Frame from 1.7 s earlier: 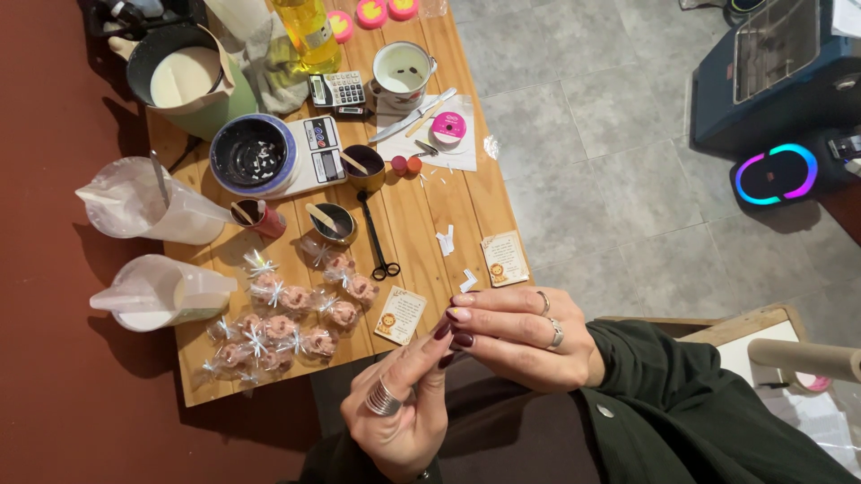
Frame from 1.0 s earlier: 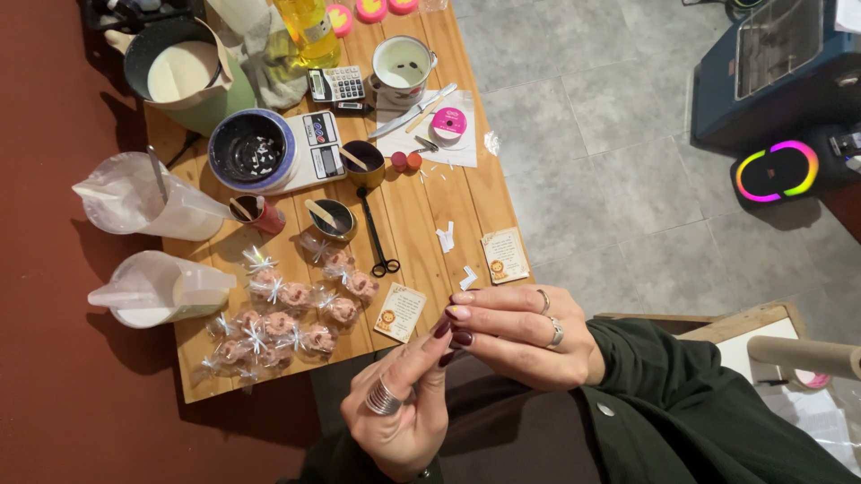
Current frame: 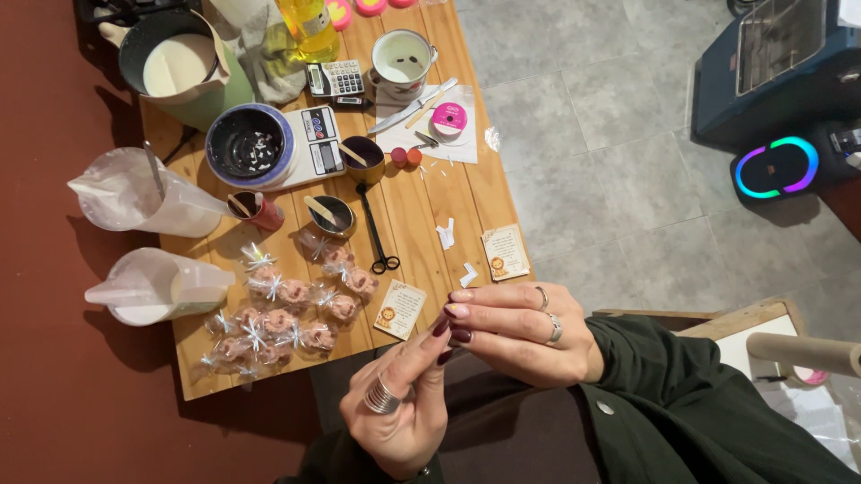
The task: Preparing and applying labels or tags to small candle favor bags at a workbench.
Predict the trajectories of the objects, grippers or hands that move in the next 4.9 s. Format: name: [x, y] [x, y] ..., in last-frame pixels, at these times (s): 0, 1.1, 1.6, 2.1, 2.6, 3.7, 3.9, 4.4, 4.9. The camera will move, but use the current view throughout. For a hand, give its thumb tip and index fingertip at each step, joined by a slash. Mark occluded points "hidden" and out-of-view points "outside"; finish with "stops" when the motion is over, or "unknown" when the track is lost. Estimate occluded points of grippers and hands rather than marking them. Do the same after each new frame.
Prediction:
small white sticker label: hidden hidden hidden hidden hidden [452, 330] [449, 321] [445, 305] [399, 285]
left hand: [438, 344]/[435, 329] [438, 343]/[435, 329] [441, 342]/[436, 328] [440, 344]/[435, 330] [437, 343]/[433, 329] [443, 345]/[437, 323] [437, 339]/[433, 314] [438, 322]/[425, 300] [390, 286]/[382, 277]
right hand: [465, 334]/[468, 326] [465, 334]/[468, 326] [464, 333]/[467, 325] [466, 335]/[469, 327] [464, 336]/[467, 325] [453, 314]/[473, 313] [454, 318]/[464, 312] [452, 304]/[460, 296] [467, 262]/[469, 259]

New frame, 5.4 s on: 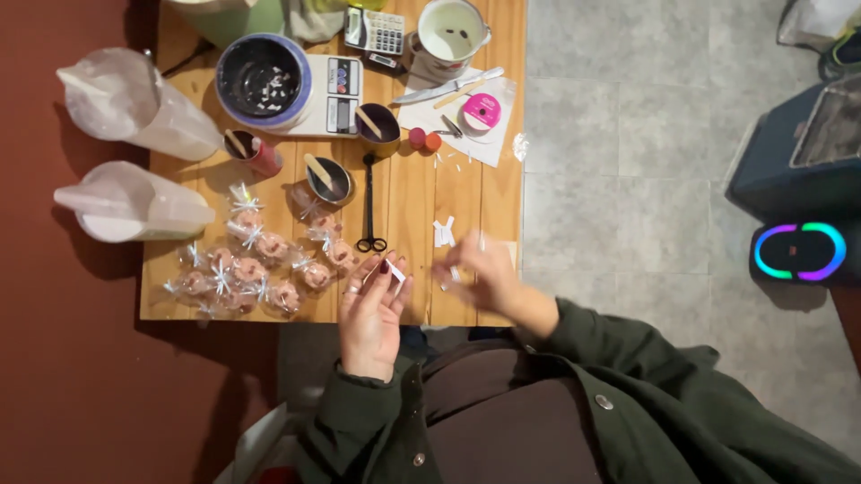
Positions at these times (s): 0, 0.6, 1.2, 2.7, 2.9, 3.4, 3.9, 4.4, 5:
printed card with lion picture: [397, 327] [397, 327] [380, 288] [403, 317] [406, 312] [407, 305] [415, 297] [411, 291] [489, 334]
small white sticker label: [396, 270] [402, 276] [458, 249] [417, 320] [420, 321] [426, 319] [429, 315] [434, 315] hidden
left hand: [383, 274]/[377, 263] [391, 281]/[383, 271] [384, 300]/[373, 284] [395, 303]/[405, 285] [404, 311]/[411, 290] [417, 319]/[414, 292] [421, 317]/[422, 292] [423, 317]/[418, 290] [463, 350]/[489, 342]
right hand: [433, 271]/[442, 261] [417, 284]/[418, 276] [474, 248]/[478, 250] [442, 313]/[439, 312] [444, 312]/[442, 312] [441, 311]/[440, 313] [430, 310]/[439, 287] [443, 299]/[437, 287] [486, 322]/[467, 320]

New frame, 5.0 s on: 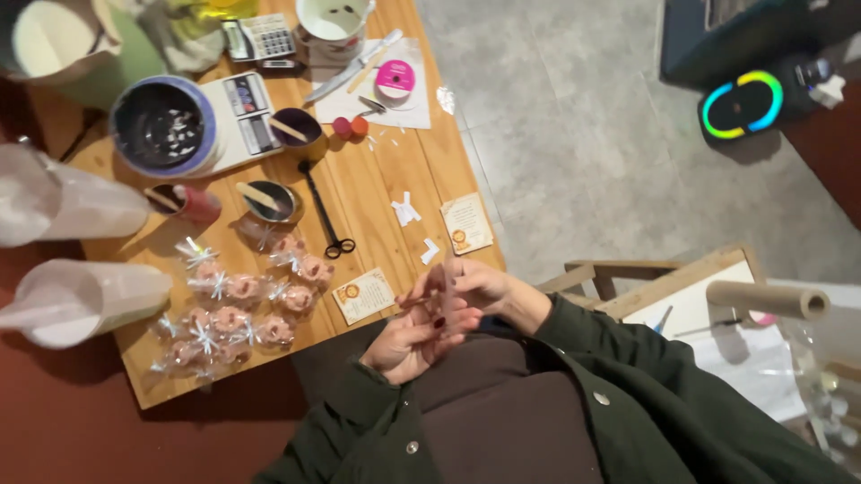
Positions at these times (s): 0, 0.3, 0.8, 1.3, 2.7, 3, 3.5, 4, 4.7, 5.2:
printed card with lion picture: [447, 290] [461, 259] [470, 261] [463, 228] [453, 223] stops
small white sticker label: hidden hidden hidden [425, 261] [416, 262] [401, 304] [443, 297] [462, 315] [460, 322] [461, 324]
left hand: [439, 317]/[462, 300] [434, 288]/[447, 280] [447, 294]/[453, 300] [381, 322]/[367, 302] [358, 304]/[350, 294] [383, 316]/[366, 299] [442, 321]/[433, 308] [452, 329]/[446, 313] [461, 355]/[451, 342] [463, 355]/[451, 345]
right hand: [450, 283]/[433, 288] [476, 251]/[469, 250] [488, 270]/[487, 277] [473, 238]/[487, 211] [428, 265]/[426, 259] [431, 306]/[427, 298] [461, 299]/[468, 293] [470, 303]/[492, 296] [492, 328]/[490, 330] [492, 339]/[488, 334]

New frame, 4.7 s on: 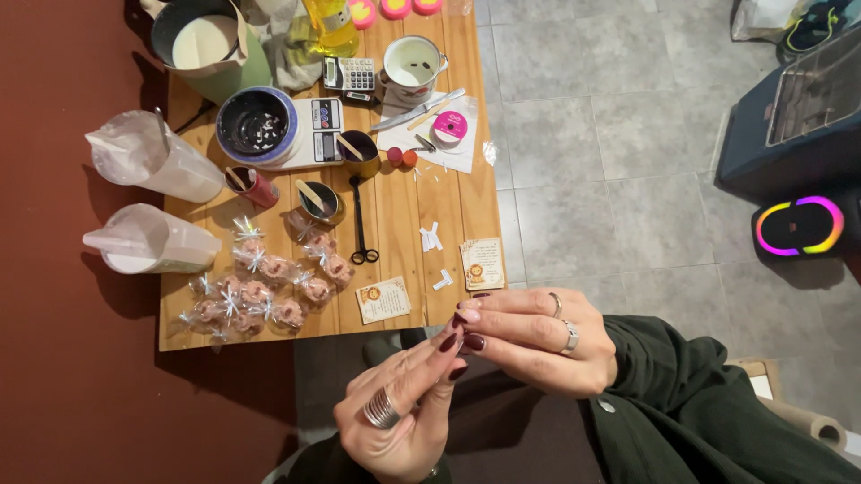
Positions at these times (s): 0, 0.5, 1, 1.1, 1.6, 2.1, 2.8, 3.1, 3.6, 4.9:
small white sticker label: [460, 333] [461, 335] [459, 336] [459, 337] [459, 337] [457, 338] [463, 350] stops
left hand: [453, 354]/[446, 338] [454, 355]/[445, 340] [451, 358]/[444, 341] [451, 358]/[444, 342] [452, 358]/[445, 344] [450, 358]/[443, 341] [453, 369]/[448, 359] stops
right hand: [486, 340]/[481, 334] [484, 350]/[478, 336] [482, 352]/[476, 336] [482, 351]/[477, 336] [481, 349]/[476, 335] [479, 344]/[475, 336] [467, 350]/[478, 344] stops

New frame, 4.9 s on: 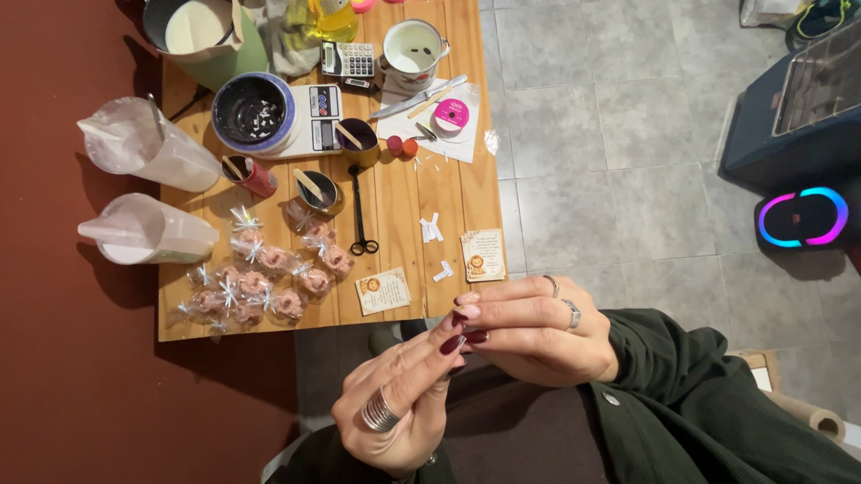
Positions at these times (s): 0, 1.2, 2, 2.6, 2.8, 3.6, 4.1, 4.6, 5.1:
printed card with lion picture: [382, 290] [382, 290] [382, 290] [382, 290] [382, 290] [382, 290] [382, 290] [391, 287] [369, 256]
small white sticker label: [464, 339] [461, 334] [446, 316] [401, 305] [388, 302] [391, 276] [433, 258] [447, 264] [454, 261]
left hand: [453, 355]/[447, 340] [448, 351]/[446, 342] [431, 325]/[434, 312] [388, 302]/[398, 297] [377, 300]/[385, 295] [382, 284]/[390, 281] [394, 309]/[390, 291] [385, 308]/[387, 295] [368, 280]/[366, 278]
right hand: [461, 339]/[478, 328] [457, 337]/[476, 328] [471, 323]/[462, 319] [490, 320]/[484, 311] [466, 258]/[467, 253] [405, 274]/[397, 268] [449, 259]/[450, 262] [464, 264]/[466, 269] [472, 265]/[469, 265]

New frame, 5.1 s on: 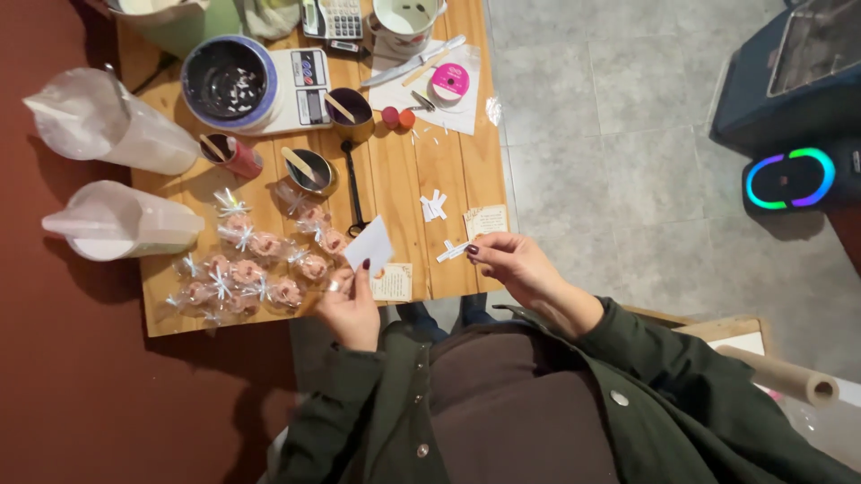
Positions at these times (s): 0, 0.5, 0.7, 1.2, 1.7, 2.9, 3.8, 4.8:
printed card with lion picture: [369, 247] [417, 238] [421, 237] [424, 235] [424, 234] [494, 276] [481, 239] [486, 233]
small white sticker label: [457, 249] [437, 273] [440, 272] [445, 271] [447, 269] [493, 313] hidden hidden
left hand: [365, 269]/[362, 267] [409, 268]/[408, 238] [420, 280]/[410, 238] [430, 286]/[415, 236] [434, 279]/[416, 239] [475, 312]/[457, 305] [376, 319]/[372, 317] [374, 302]/[367, 301]
right hand: [476, 253]/[474, 253] [461, 272]/[457, 271] [464, 270]/[462, 268] [468, 269]/[465, 267] [467, 268]/[466, 267] [495, 256]/[455, 245] [491, 232]/[498, 201] [444, 270]/[446, 259]

